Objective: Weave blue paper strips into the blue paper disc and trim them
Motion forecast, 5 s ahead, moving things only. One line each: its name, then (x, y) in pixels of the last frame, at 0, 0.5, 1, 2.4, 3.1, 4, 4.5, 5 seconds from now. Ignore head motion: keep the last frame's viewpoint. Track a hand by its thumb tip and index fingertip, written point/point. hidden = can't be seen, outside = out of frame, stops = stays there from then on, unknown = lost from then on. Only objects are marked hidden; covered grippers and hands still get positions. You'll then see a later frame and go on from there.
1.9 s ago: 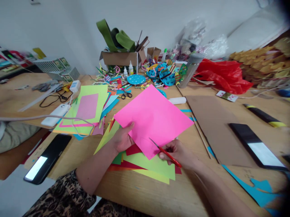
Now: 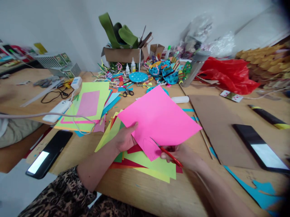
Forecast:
bright pink paper sheet: (158, 121) (161, 122) (163, 123) (167, 124) (145, 116) (131, 106) (132, 107) (121, 109)
red-handled scissors: (166, 152) (166, 153) (166, 152) (166, 153) (171, 146) (140, 142) (140, 139) (141, 139)
left hand: (138, 124)/(141, 121) (140, 124)/(142, 121) (141, 125)/(144, 122) (142, 127)/(145, 124) (135, 120)/(138, 117) (124, 114)/(136, 113) stops
right hand: (158, 155)/(166, 155) (158, 155)/(165, 156) (157, 152)/(162, 154) (157, 153)/(164, 157) (163, 144)/(166, 151) (132, 138)/(141, 141) (132, 135)/(139, 139) (131, 134)/(141, 140)

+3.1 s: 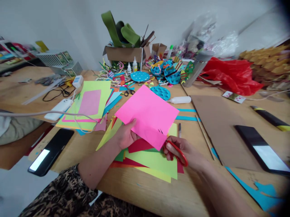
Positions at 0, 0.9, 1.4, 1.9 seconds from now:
bright pink paper sheet: (147, 115) (133, 105) (134, 106) (123, 108)
red-handled scissors: (173, 146) (142, 141) (142, 139) (142, 138)
left hand: (137, 119)/(139, 116) (126, 113)/(138, 112) stops
right hand: (165, 144)/(168, 150) (134, 137)/(142, 141) (134, 134)/(141, 138) (133, 134)/(143, 140)

